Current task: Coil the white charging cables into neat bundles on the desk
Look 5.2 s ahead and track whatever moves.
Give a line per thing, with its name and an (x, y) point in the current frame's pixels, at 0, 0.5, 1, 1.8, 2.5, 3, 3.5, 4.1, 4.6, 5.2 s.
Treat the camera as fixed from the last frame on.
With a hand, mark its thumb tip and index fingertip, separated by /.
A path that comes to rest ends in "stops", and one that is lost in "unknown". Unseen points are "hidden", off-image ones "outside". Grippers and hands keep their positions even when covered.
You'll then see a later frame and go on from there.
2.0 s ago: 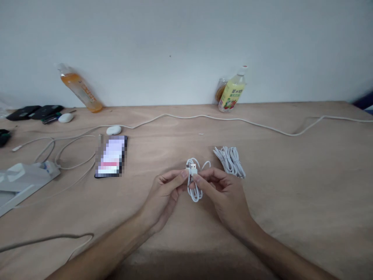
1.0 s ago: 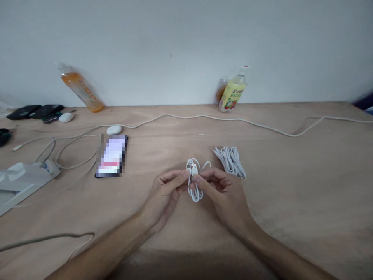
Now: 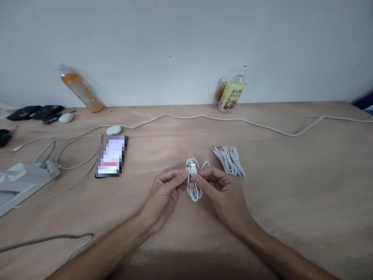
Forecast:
right hand: (192, 175)/(191, 184) (193, 175)/(191, 185) (192, 175)/(191, 184) (189, 177)/(199, 184) (192, 176)/(190, 182) (192, 178)/(191, 183) (191, 177)/(190, 184) stops

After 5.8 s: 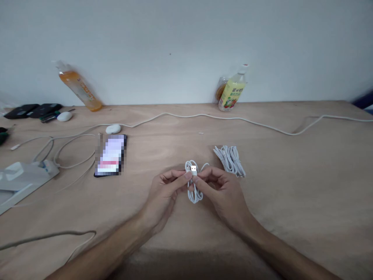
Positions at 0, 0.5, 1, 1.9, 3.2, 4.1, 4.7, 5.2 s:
left hand: (196, 173)/(192, 179) (196, 173)/(192, 180) (195, 173)/(193, 181) (195, 173)/(193, 182) (190, 168)/(199, 173) (187, 167)/(187, 172) (194, 171)/(192, 170) (196, 176)/(191, 172)
right hand: (191, 177)/(194, 186) (191, 177)/(194, 187) (191, 177)/(194, 187) (191, 177)/(193, 186) (192, 173)/(192, 180) (197, 170)/(192, 178) (200, 168)/(195, 177) (200, 167)/(198, 178)

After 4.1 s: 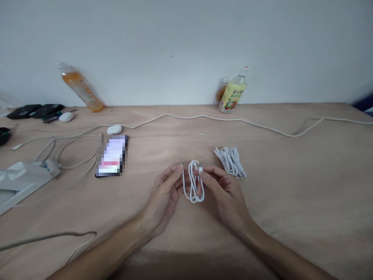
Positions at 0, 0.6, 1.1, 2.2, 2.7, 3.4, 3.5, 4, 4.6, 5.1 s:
left hand: (188, 167)/(188, 173) (195, 172)/(193, 171) (197, 176)/(191, 173) (197, 172)/(208, 178) (192, 167)/(202, 171) (189, 164)/(197, 160) (190, 166)/(199, 161) (194, 169)/(202, 170) (202, 175)/(203, 174) (192, 172)/(199, 177)
right hand: (198, 171)/(193, 179) (201, 169)/(196, 178) (201, 168)/(199, 179) (203, 173)/(201, 188) (209, 188)/(200, 192) (213, 168)/(204, 175) (214, 166)/(206, 174) (196, 172)/(191, 177) (187, 179)/(185, 175) (193, 173)/(190, 180)

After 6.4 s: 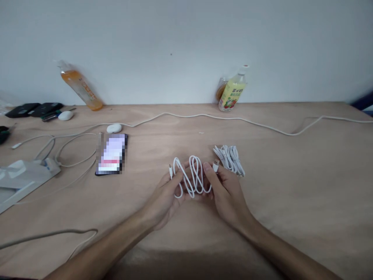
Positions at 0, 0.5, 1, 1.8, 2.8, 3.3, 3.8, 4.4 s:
white USB charging cable: (192, 177) (190, 174) (187, 173) (184, 173) (185, 174) (185, 173) (188, 176) (185, 176)
left hand: (191, 166)/(195, 157) (187, 165)/(192, 156) (182, 165)/(190, 159) (187, 161)/(190, 168) (187, 163)/(192, 162) (189, 162)/(194, 157) (192, 168)/(200, 162) (196, 168)/(203, 163)
right hand: (200, 162)/(204, 183) (206, 157)/(196, 170) (209, 161)/(196, 170) (197, 170)/(194, 172) (196, 173)/(200, 183) (195, 170)/(194, 169) (198, 171)/(200, 179) (194, 173)/(186, 177)

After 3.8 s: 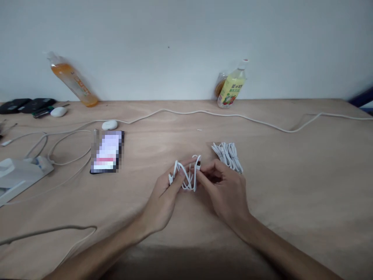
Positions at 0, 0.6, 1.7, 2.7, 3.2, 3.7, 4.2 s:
left hand: (189, 166)/(198, 160) (194, 166)/(200, 161) (190, 165)/(198, 158) (180, 158)/(187, 149) (180, 157)/(190, 161) (182, 158)/(188, 168) (180, 160)/(185, 167)
right hand: (195, 169)/(198, 177) (191, 172)/(184, 175) (196, 175)/(195, 165) (200, 168)/(198, 174) (206, 156)/(207, 165) (210, 152)/(214, 158) (187, 171)/(188, 174)

